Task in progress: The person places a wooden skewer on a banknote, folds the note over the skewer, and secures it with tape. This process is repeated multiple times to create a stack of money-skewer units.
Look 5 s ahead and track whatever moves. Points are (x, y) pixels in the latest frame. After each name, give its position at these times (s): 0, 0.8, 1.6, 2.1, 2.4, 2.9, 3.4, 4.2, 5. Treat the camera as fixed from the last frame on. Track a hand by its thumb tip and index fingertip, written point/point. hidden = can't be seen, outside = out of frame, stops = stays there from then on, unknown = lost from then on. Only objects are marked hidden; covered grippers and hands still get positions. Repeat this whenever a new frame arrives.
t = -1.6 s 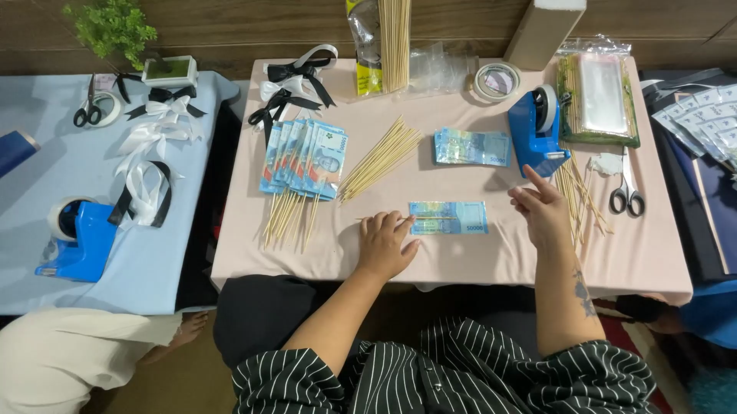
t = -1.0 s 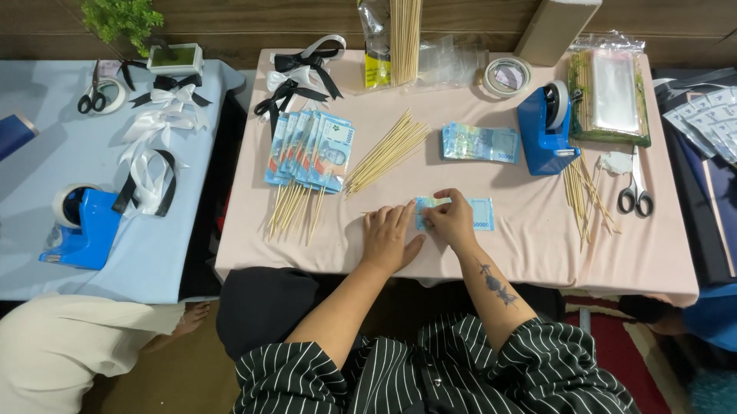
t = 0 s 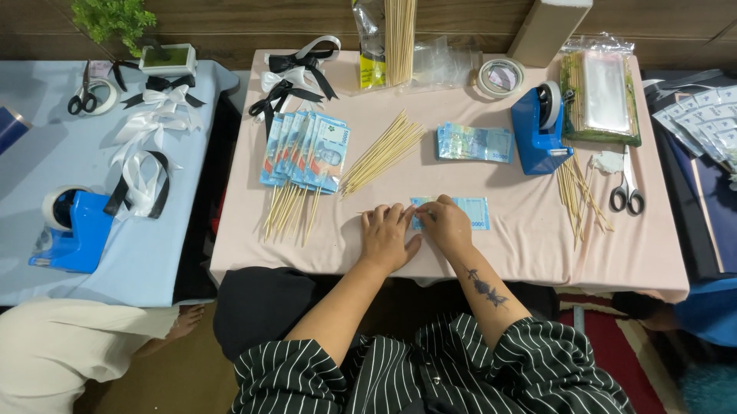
blue banknote: (451, 213) (457, 202) (438, 213) (438, 213) (438, 213) (434, 211) (345, 127) (319, 141) (319, 141)
wooden skewer: (407, 211) (405, 208) (396, 216) (394, 216) (394, 217) (388, 216) (317, 177) hidden hidden
left hand: (420, 237)/(412, 211) (394, 210)/(393, 210) (417, 247)/(421, 211) (416, 251)/(416, 211) (414, 249)/(402, 198) (373, 218)/(371, 216) (311, 186)/(309, 187) (354, 198)/(358, 195) (359, 197)/(357, 195)
right hand: (425, 216)/(421, 213) (511, 210)/(508, 206) (431, 245)/(440, 210) (430, 247)/(438, 212) (435, 247)/(446, 205) (488, 215)/(498, 204) (484, 216)/(496, 206) (480, 219)/(491, 208) (477, 220)/(488, 207)

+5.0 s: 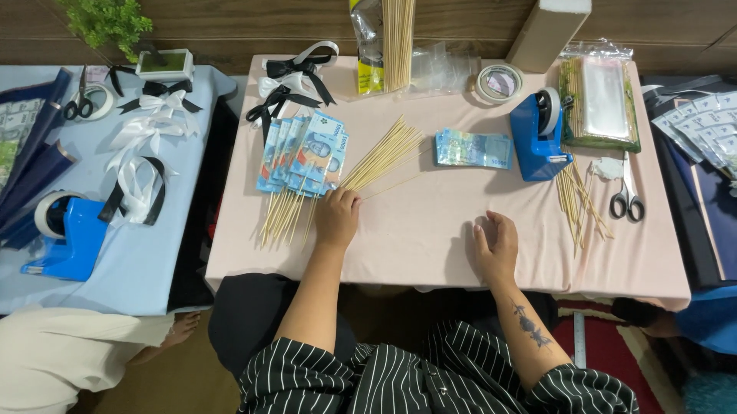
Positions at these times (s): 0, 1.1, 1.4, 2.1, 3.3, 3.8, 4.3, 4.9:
blue banknote: (473, 149) (473, 149) (473, 149) (473, 149) (458, 218) stops
wooden skewer: (378, 192) (387, 195) (387, 195) (367, 190) (403, 215) (418, 216) stops
left hand: (358, 203)/(356, 202) (369, 183)/(365, 184) (365, 176)/(363, 177) (351, 205)/(349, 203) (379, 218)/(381, 217) (384, 220)/(389, 219) (390, 218)/(397, 215) (415, 235)/(416, 217)
right hand: (478, 227)/(490, 214) (476, 228)/(485, 216) (475, 229)/(484, 217) (480, 219)/(479, 212) (479, 232)/(477, 219) (474, 234)/(470, 220) stops

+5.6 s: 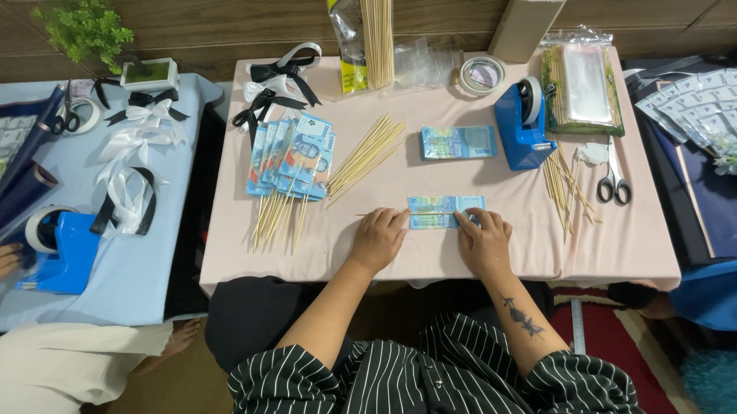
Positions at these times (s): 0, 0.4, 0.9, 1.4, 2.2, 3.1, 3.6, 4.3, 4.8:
right hand: (463, 229)/(457, 216) (474, 226)/(467, 210) (549, 135)/(551, 138) (545, 141)/(553, 149) (541, 158)/(547, 158) (460, 213)/(471, 198) (456, 213)/(469, 200) (458, 212)/(457, 210) (508, 179)/(508, 175)

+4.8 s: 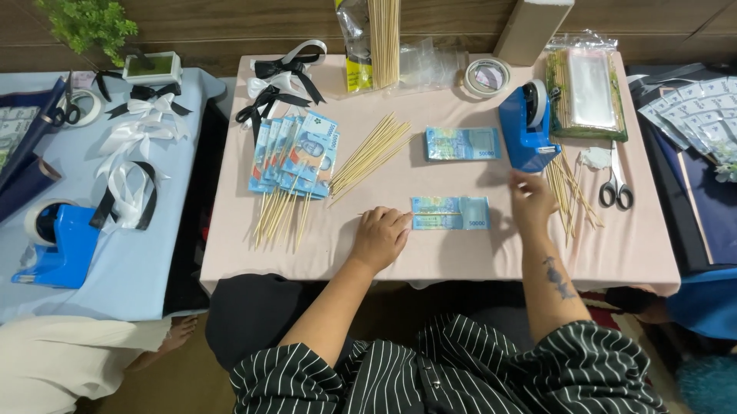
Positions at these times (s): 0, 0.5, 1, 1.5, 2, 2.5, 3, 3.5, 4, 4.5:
left hand: (406, 231)/(411, 217) (406, 231)/(410, 217) (405, 231)/(411, 215) (405, 233)/(410, 219) (405, 232)/(410, 218) (405, 231)/(411, 215) (406, 232)/(414, 212) (407, 233)/(413, 215) (399, 222)/(406, 199) (394, 207)/(391, 206)
right hand: (511, 180)/(511, 177) (537, 138)/(542, 141) (545, 156)/(554, 167) (547, 156)/(549, 159) (514, 181)/(517, 175) (424, 215)/(434, 208) (420, 216)/(429, 212) (422, 218)/(422, 216) (481, 209)/(483, 203) (507, 212)/(507, 210)

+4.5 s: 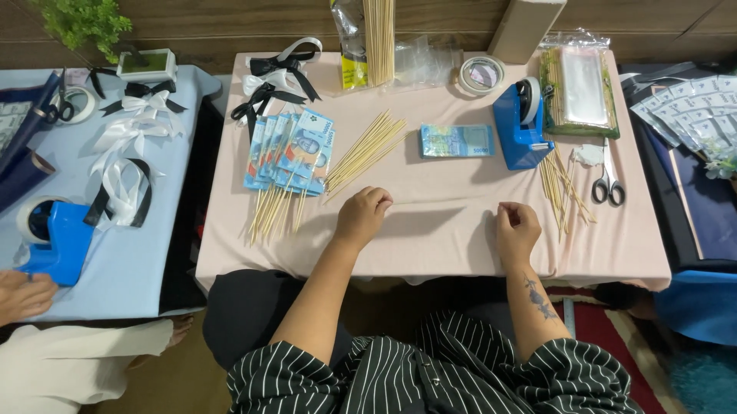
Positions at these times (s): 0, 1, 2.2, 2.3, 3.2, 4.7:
blue banknote: (438, 210) (430, 209) (428, 208) (428, 208) (313, 150) (312, 147)
wooden skewer: (403, 202) (388, 217) (384, 215) (383, 215) (292, 194) hidden
left hand: (390, 204)/(387, 203) (411, 242)/(411, 210) (374, 218)/(374, 216) (374, 219)/(374, 216) (295, 199)/(283, 191) (285, 207)/(262, 191)
right hand: (502, 209)/(502, 207) (418, 240)/(427, 207) (477, 201)/(496, 188) (476, 201)/(495, 187) (476, 200)/(498, 188) (501, 195)/(507, 183)

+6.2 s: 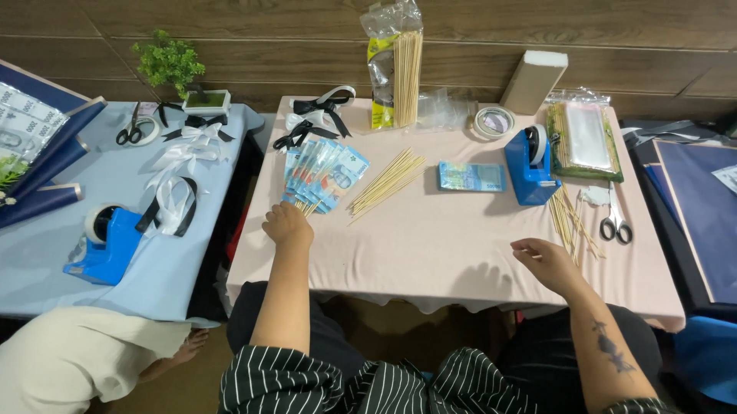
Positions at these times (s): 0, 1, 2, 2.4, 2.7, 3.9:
blue banknote: (471, 176) (473, 193) (449, 237) stops
left hand: (296, 219)/(287, 211) (374, 220)/(373, 202) (396, 231)/(395, 230) (393, 238)/(393, 237) (407, 244)/(415, 238) (405, 239)/(411, 237)
right hand: (516, 255)/(514, 248) (483, 215)/(481, 210) (464, 248)/(463, 232) (460, 247)/(458, 234) (461, 247)/(455, 240) (459, 246)/(457, 243)

